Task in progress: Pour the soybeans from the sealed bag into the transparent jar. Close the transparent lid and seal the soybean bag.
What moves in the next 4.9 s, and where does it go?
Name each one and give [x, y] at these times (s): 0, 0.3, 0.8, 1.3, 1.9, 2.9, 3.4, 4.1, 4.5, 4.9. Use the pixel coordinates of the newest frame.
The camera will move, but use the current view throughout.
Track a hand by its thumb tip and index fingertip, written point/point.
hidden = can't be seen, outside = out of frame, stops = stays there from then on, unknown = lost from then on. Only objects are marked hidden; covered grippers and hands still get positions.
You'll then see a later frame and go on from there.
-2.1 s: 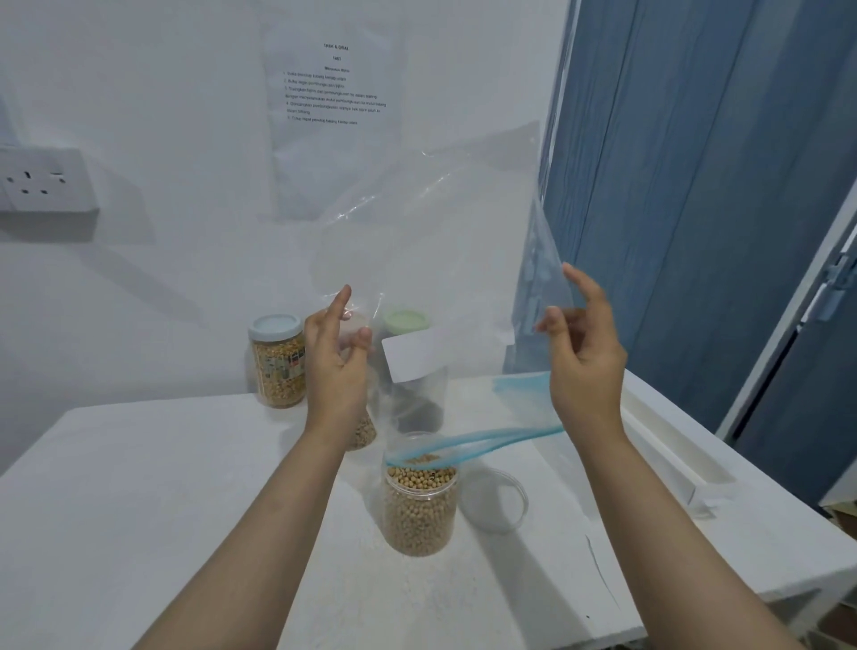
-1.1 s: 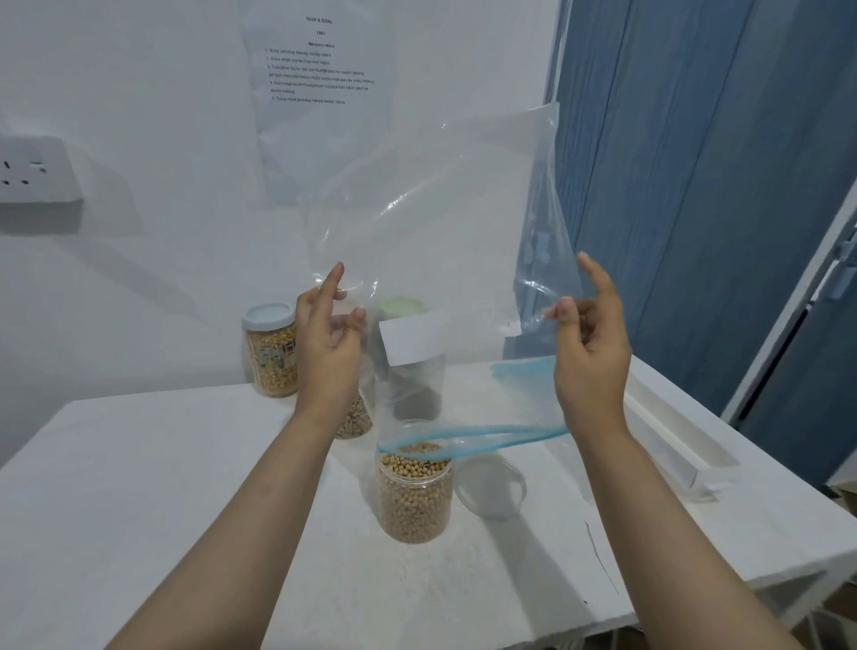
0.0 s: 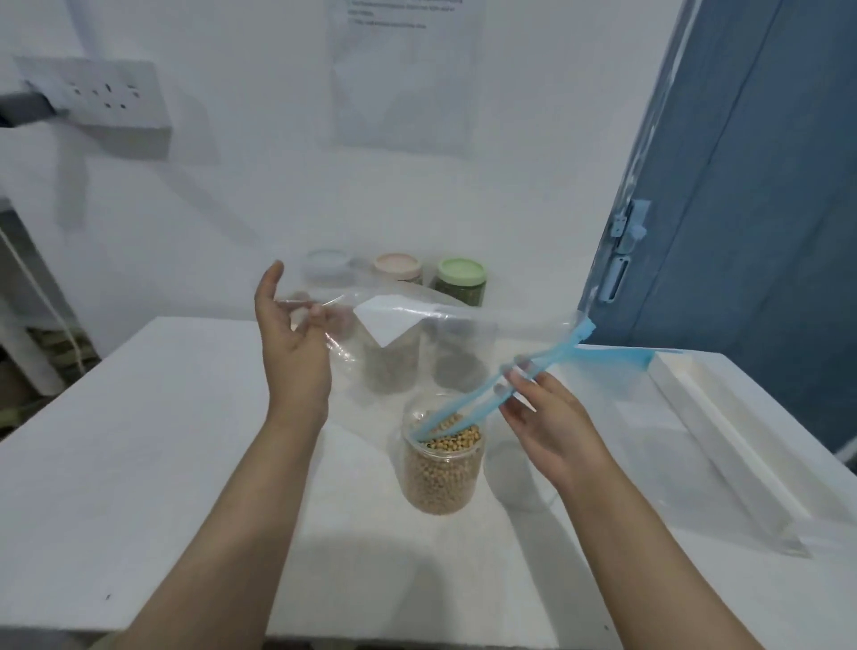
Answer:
clear zip bag with blue seal and white label: [428, 348] [423, 327] [395, 325] [358, 326] [260, 283] [463, 417] [708, 455] [731, 451] [711, 414] [676, 426]
left hand: [318, 307]/[283, 257] [317, 295]/[289, 255] [303, 340]/[292, 288] [341, 349]/[345, 327] [124, 225]/[116, 198] [403, 307]/[391, 239] [635, 339]/[611, 289] [623, 350]/[626, 299] [609, 331]/[587, 283] [600, 357]/[565, 333]
right hand: [508, 372]/[507, 360] [518, 341]/[523, 318] [509, 300]/[510, 289] [473, 290]/[462, 283] [353, 276]/[422, 234] [650, 370]/[684, 294] outside [841, 344]/[842, 309] [816, 347]/[827, 309] [750, 370]/[732, 333]

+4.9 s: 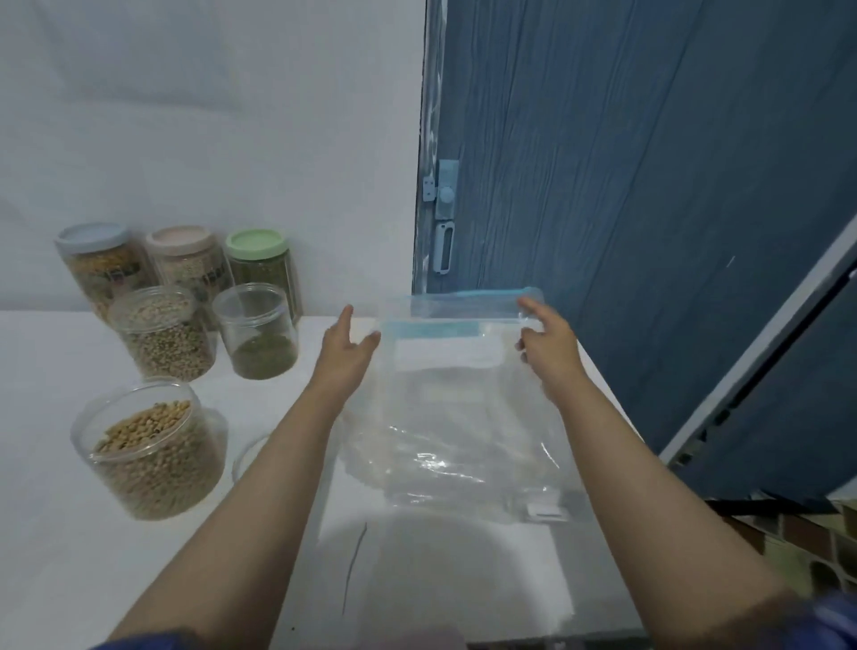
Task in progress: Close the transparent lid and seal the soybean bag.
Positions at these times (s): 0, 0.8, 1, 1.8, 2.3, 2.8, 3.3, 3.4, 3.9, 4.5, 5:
clear zip bag with blue seal and white label: [455, 399] [455, 428] [450, 424] [469, 413] [470, 413] [474, 416] [439, 411] [438, 412] [446, 415] [432, 412] [432, 412]
long white tray: [525, 409] [525, 409] [525, 409] [525, 409] [525, 409] [633, 313] [483, 398] [489, 399] [519, 404] [426, 399] [426, 399]
left hand: [375, 331]/[350, 306] [391, 445]/[364, 395] [412, 496]/[386, 415] [421, 429]/[412, 414] [432, 454]/[414, 414] [431, 455]/[412, 413] [433, 458]/[411, 416] [434, 460]/[411, 418] [435, 460]/[410, 419] [373, 395]/[359, 356] [125, 387]/[138, 351]
right hand: [528, 336]/[516, 298] [528, 491]/[511, 439] [531, 517]/[513, 465] [611, 418]/[598, 395] [591, 442]/[580, 459] [665, 398]/[677, 361] [541, 431]/[527, 398] [550, 439]/[533, 401] [582, 439]/[565, 402] [449, 367]/[437, 339] [258, 388]/[263, 362]

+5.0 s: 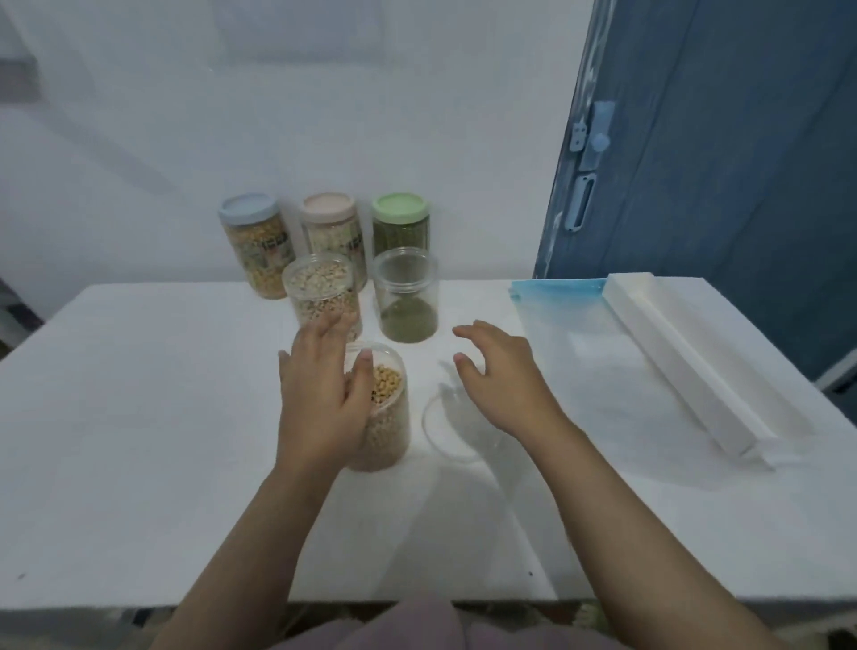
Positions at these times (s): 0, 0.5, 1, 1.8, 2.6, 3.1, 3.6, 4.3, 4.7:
transparent jar of soybeans: [382, 413] [366, 411] [348, 411] [358, 416] [344, 420] stops
round transparent lid: [461, 425] [447, 425] [383, 340] [357, 375] [359, 375] [357, 379] [352, 381] stops
left hand: [361, 352]/[351, 317] [345, 365]/[351, 339] [302, 335]/[329, 319] [335, 371]/[330, 336] [350, 428]/[353, 351] [349, 425]/[353, 370] [351, 432]/[336, 350] [343, 440]/[353, 369] [351, 441]/[343, 358]
right hand: [460, 351]/[453, 326] [422, 426]/[441, 383] [400, 294]/[407, 282] [397, 356]/[373, 337] [405, 364]/[399, 340] [393, 363]/[395, 344] [391, 364]/[390, 355] [371, 422]/[394, 355] [369, 420]/[383, 344]

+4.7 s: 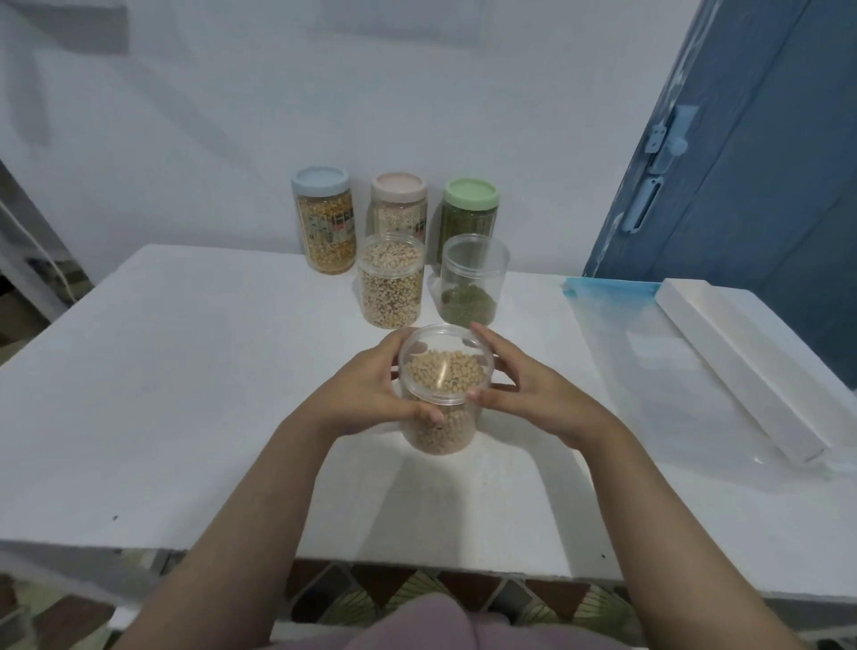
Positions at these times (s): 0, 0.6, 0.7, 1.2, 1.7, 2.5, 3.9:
transparent jar of soybeans: [443, 395] [444, 395] [444, 394] [365, 359] [309, 286] [314, 266] [314, 266]
round transparent lid: [446, 360] [447, 361] [446, 360] [359, 322] [303, 251] [312, 239] [312, 239]
left hand: [442, 416]/[435, 335] [446, 418]/[423, 323] [444, 417]/[424, 322] [333, 319]/[326, 302] [282, 248]/[290, 235] [329, 207]/[332, 175] [411, 208]/[407, 170]
right hand: [467, 397]/[469, 325] [455, 402]/[466, 334] [454, 400]/[467, 330] [379, 310]/[385, 288] [326, 249]/[330, 236] [388, 202]/[385, 181] [455, 215]/[456, 179]

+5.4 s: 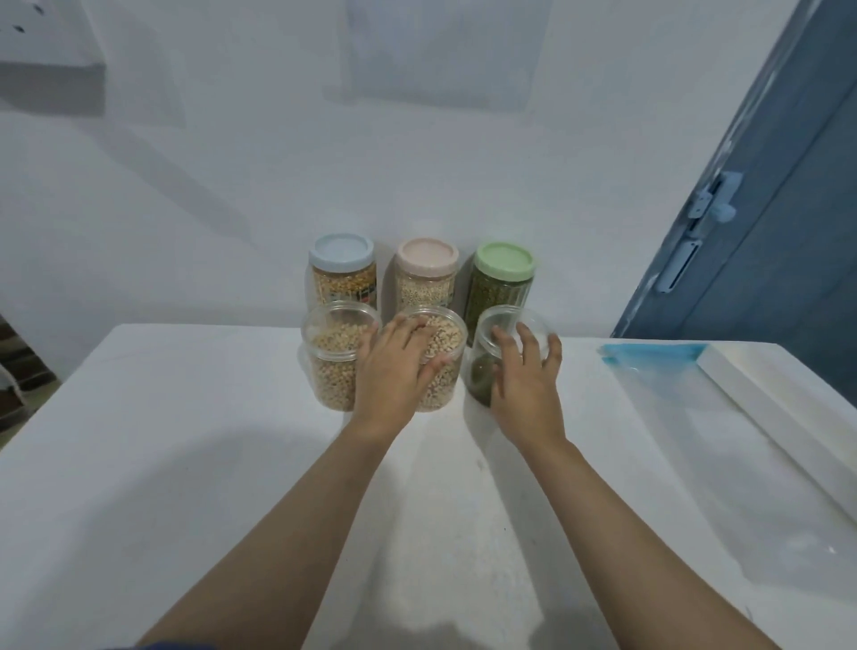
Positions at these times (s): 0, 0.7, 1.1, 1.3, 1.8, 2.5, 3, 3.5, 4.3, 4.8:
clear zip bag with blue seal and white label: [737, 449] [737, 449] [737, 449] [737, 449] [737, 449] [722, 456] [700, 444] [660, 449] [673, 473] [670, 465]
spare clear zip bags with blue seals: [737, 449] [737, 449] [737, 449] [737, 449] [737, 449] [722, 456] [700, 444] [660, 449] [673, 473] [670, 465]
long white tray: [790, 415] [790, 415] [790, 415] [790, 415] [844, 432] [820, 441] [830, 400] [848, 443] [831, 438] [831, 438]
left hand: [445, 349]/[429, 330] [445, 347]/[433, 324] [484, 374]/[489, 352] [567, 410]/[575, 388] [710, 451]/[660, 462] [731, 475]/[697, 426] [690, 465]/[661, 426] [634, 472]/[599, 432] [614, 535]/[663, 484] [625, 496]/[647, 464]
right hand: [502, 366]/[499, 331] [501, 372]/[499, 335] [540, 382]/[540, 350] [628, 415]/[619, 388] [827, 477]/[828, 452] [850, 497]/[820, 442] outside [852, 472]/[840, 426] [800, 490]/[781, 450] [803, 494]/[784, 453]

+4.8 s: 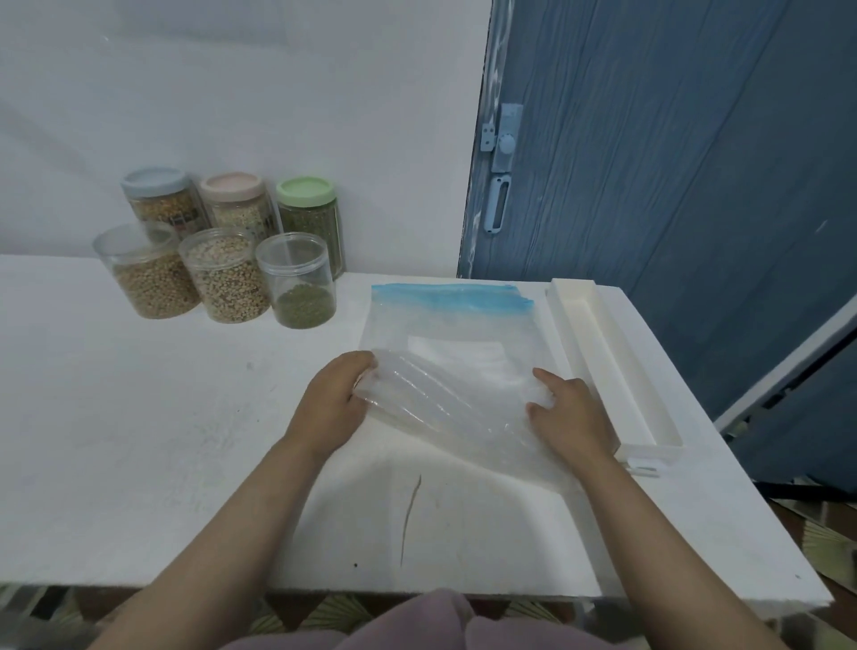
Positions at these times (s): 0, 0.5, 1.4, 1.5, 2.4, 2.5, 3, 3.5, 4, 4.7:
clear zip bag with blue seal and white label: [453, 382] [458, 368] [436, 324] [436, 330] [438, 354] [438, 355] [434, 356] [435, 347] [424, 341] [432, 339]
spare clear zip bags with blue seals: [453, 382] [458, 368] [436, 324] [436, 330] [438, 354] [438, 355] [434, 356] [435, 347] [424, 341] [432, 339]
left hand: [360, 390]/[382, 363] [365, 353]/[355, 299] [352, 305]/[333, 274] [358, 311]/[350, 277] [426, 319]/[411, 294] [426, 325]/[411, 299] [421, 317]/[413, 293] [407, 377]/[398, 355] [355, 331]/[344, 351] [379, 312]/[379, 296]
right hand: [536, 397]/[537, 365] [584, 346]/[552, 332] [512, 300]/[532, 258] [511, 308]/[524, 268] [447, 312]/[450, 289] [447, 317]/[450, 293] [445, 322]/[449, 299] [462, 419]/[456, 363] [493, 338]/[500, 341] [475, 325]/[471, 309]

